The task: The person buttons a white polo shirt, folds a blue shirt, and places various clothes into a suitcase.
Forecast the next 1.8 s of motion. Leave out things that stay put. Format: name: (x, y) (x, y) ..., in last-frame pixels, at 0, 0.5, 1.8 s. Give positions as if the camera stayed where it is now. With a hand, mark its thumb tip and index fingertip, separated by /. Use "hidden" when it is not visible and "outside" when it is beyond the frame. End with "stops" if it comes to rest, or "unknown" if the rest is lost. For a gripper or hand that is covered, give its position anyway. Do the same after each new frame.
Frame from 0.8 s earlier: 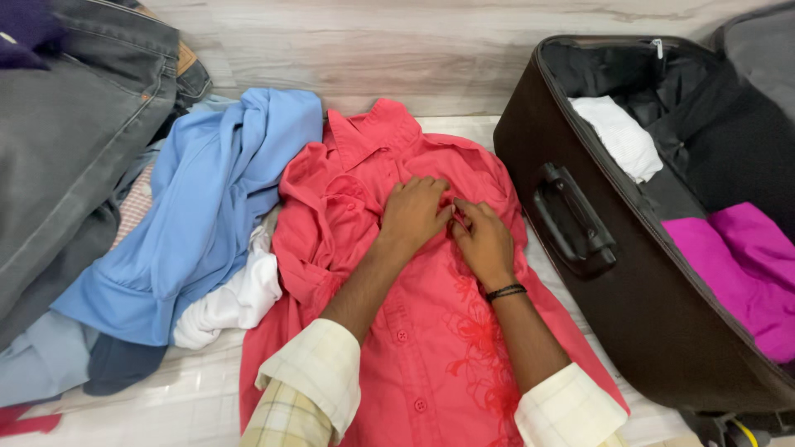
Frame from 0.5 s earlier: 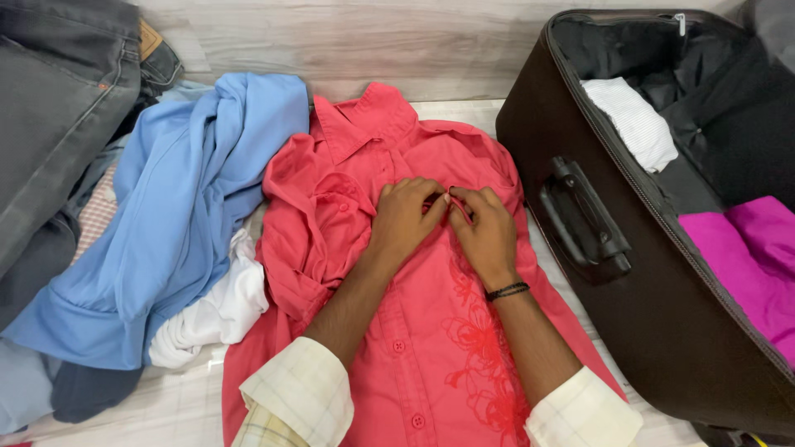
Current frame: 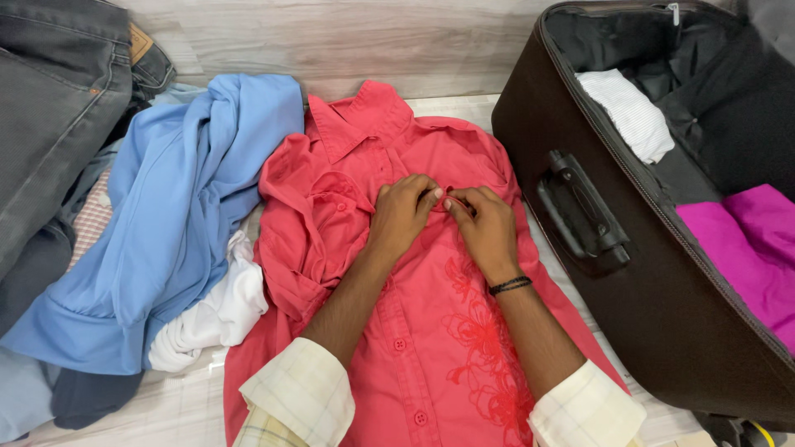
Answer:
left hand: (440, 191)/(437, 196) (443, 201)/(437, 198) (356, 207)/(354, 188)
right hand: (448, 203)/(453, 194) (453, 204)/(454, 194) (468, 203)/(479, 162)

